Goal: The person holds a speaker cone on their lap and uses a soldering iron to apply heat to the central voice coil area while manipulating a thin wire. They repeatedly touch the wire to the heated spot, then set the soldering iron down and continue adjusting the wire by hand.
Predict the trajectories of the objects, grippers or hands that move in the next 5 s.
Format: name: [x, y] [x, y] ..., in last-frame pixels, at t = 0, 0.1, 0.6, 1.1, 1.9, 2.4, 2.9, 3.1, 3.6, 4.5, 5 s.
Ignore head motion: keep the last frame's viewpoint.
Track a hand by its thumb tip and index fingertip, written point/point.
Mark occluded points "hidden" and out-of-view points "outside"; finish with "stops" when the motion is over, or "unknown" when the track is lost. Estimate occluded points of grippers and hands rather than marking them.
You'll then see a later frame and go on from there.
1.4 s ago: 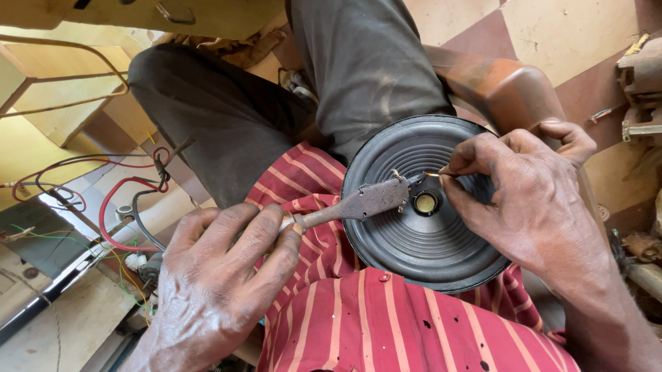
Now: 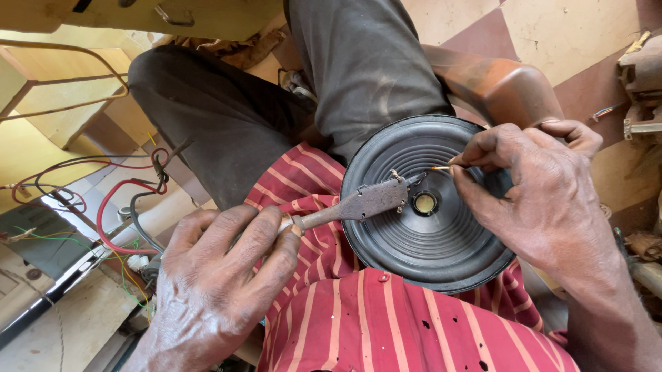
left hand: [282, 269]/[290, 229] [283, 267]/[290, 227] [267, 262]/[278, 225] [276, 266]/[289, 227] stops

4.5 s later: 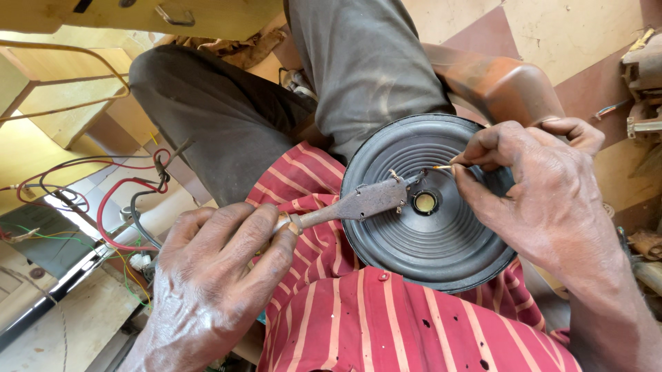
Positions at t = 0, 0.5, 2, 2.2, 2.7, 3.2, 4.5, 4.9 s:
soldering iron: [325, 214] [325, 214] [322, 214] [321, 215] [311, 221] [317, 219] stops
thin short wire piece: [443, 167] [443, 167] [442, 168] [440, 168] [434, 174] stops
left hand: [277, 266]/[288, 227] [278, 266]/[289, 226] [275, 262]/[285, 226] [274, 263]/[284, 226] [268, 263]/[260, 222] [281, 254]/[274, 220] [283, 252]/[277, 223] [287, 251]/[278, 223]
right hand: [458, 175]/[471, 160] [458, 176]/[473, 157] [457, 178]/[470, 162] [456, 178]/[469, 162] [447, 182]/[462, 168] [443, 184]/[456, 170] [442, 186]/[454, 168] [443, 190]/[453, 168]

